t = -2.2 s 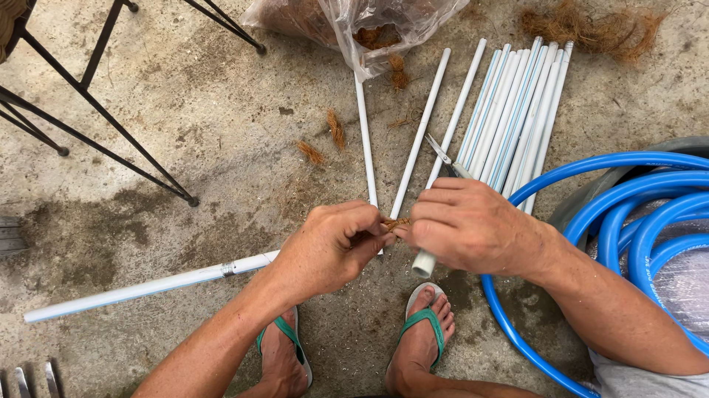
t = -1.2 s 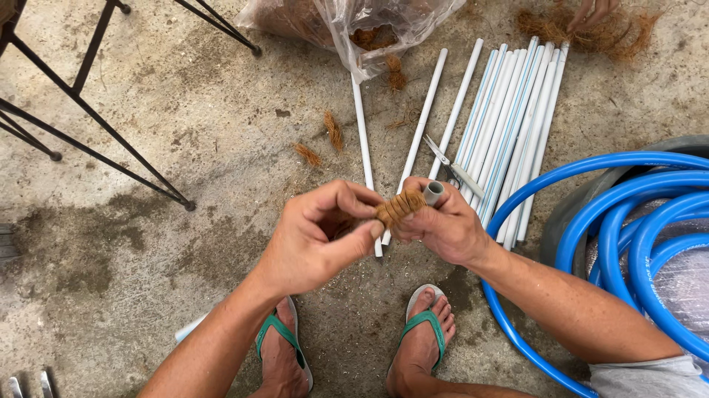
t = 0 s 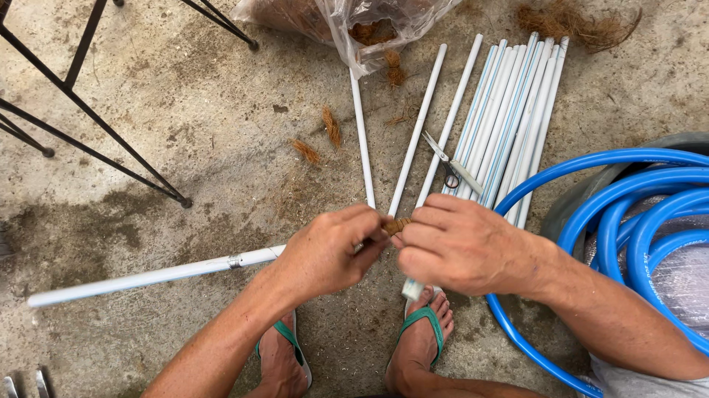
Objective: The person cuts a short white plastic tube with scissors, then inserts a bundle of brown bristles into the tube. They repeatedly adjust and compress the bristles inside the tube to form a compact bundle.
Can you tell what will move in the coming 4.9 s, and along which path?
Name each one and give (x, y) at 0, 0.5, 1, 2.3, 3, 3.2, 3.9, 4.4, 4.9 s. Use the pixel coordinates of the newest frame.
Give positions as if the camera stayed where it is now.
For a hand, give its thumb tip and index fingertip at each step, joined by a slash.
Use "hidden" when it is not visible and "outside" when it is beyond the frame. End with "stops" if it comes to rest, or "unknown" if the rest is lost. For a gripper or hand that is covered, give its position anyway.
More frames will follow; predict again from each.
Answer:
long white plastic tube: (211, 265) (226, 266) (215, 318) (220, 250) (349, 235) (356, 224) (346, 222) (348, 194) (343, 185)
brown bristle bundle: (395, 226) (424, 258) (403, 210) hidden (404, 183) (409, 172) (396, 138) (369, 144) (358, 144)
short tube with black thread: (415, 285) (459, 228) (441, 195) (405, 267) (438, 159) (449, 156) (433, 137) (408, 139) (403, 136)
left hand: (385, 244)/(379, 239) (404, 276)/(380, 275) (375, 241)/(363, 237) (380, 283)/(381, 279) (377, 203)/(371, 192) (376, 191)/(376, 176) (375, 189)/(370, 142) (377, 202)/(349, 136) (398, 183)/(335, 152)
right hand: (411, 264)/(422, 255) (419, 240)/(451, 232) (411, 217)/(417, 219) (407, 288)/(407, 275) (422, 174)/(418, 169) (431, 176)/(418, 143) (408, 161)/(398, 145) (377, 167)/(377, 157) (362, 165)/(387, 160)

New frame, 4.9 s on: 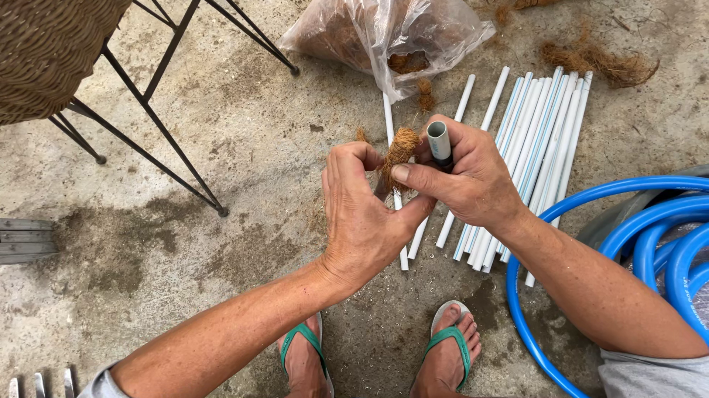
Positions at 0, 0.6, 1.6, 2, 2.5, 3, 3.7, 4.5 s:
long white plastic tube: (382, 191) (400, 200) (348, 263) (370, 236) (339, 269) (405, 197) (379, 232) (383, 226)
brown bristle bundle: (399, 155) (409, 160) (416, 166) (419, 168) (429, 163) (435, 166) (427, 171) (430, 164)
short tube with black thread: (441, 149) (453, 154) (453, 157) (456, 159) (464, 165) (468, 169) (461, 174) (463, 167)
left hand: (432, 192)/(378, 161) (429, 190)/(387, 156) (400, 185)/(407, 160) (402, 190)/(414, 166) (411, 192)/(413, 162) (421, 203)/(421, 167) (405, 197)/(412, 171) (401, 194)/(418, 167)
right hand: (401, 174)/(424, 171) (409, 174)/(430, 171) (426, 185)/(424, 171) (427, 185)/(425, 172) (447, 194)/(440, 167) (434, 196)/(437, 176) (432, 198)/(431, 180) (432, 193)/(426, 169)

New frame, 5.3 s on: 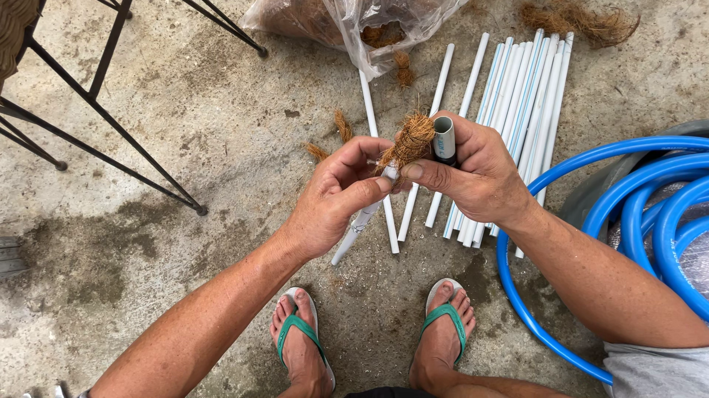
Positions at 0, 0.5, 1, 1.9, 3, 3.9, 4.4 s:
long white plastic tube: (363, 218) (357, 230) (341, 253) (358, 228) (321, 266) (302, 254) (291, 247)
brown bristle bundle: (409, 142) (406, 138) (402, 135) (410, 161) (402, 127) (406, 132) (432, 129)
short tube with black thread: (444, 143) (438, 143) (437, 143) (465, 111) (476, 137) (465, 131) (447, 141)
left hand: (386, 181)/(397, 151) (404, 171)/(409, 114) (399, 167)/(403, 125) (387, 177)/(408, 162) (394, 150)/(358, 71) (401, 166)/(381, 96) (402, 179)/(420, 124)
right hand: (415, 174)/(408, 153) (412, 172)/(403, 152) (408, 171)/(404, 151) (452, 113)/(444, 118) (470, 143)/(446, 147) (479, 137)/(475, 117) (430, 160)/(432, 121)

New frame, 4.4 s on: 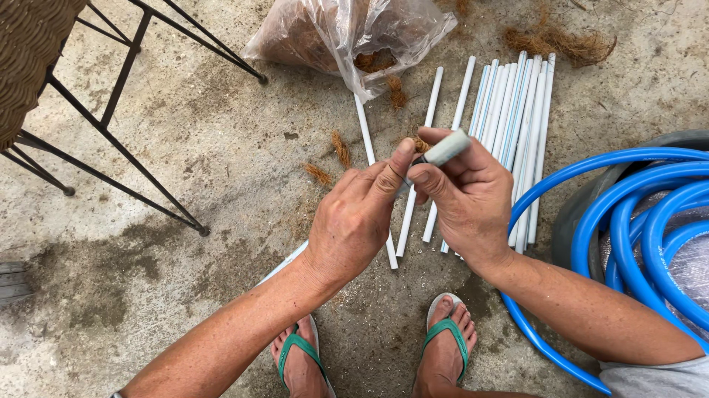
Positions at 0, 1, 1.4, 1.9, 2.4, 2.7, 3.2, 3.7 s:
long white plastic tube: (290, 259) (286, 280) (285, 289) (322, 242) (329, 245) (332, 249) (297, 250) hidden
brown bristle bundle: (419, 145) (377, 118) (357, 109) (368, 130) (373, 140) (371, 157) (378, 156) (380, 147)
short tube with black thread: (434, 156) (385, 177) (447, 184) (528, 205) (473, 170) (444, 188) (453, 223) (441, 219)
left hand: (394, 193)/(407, 141) (369, 156)/(340, 94) (359, 142)/(337, 95) (352, 143)/(365, 124) (355, 152)/(358, 139) (353, 167)/(384, 148) (373, 176)/(381, 157) (382, 165)/(380, 143)
right hand: (419, 174)/(420, 138) (387, 210)/(404, 145) (420, 200)/(420, 183) (466, 190)/(496, 205) (426, 172)/(423, 150) (400, 186)/(405, 182) (408, 208)/(450, 234) (402, 207)/(435, 237)

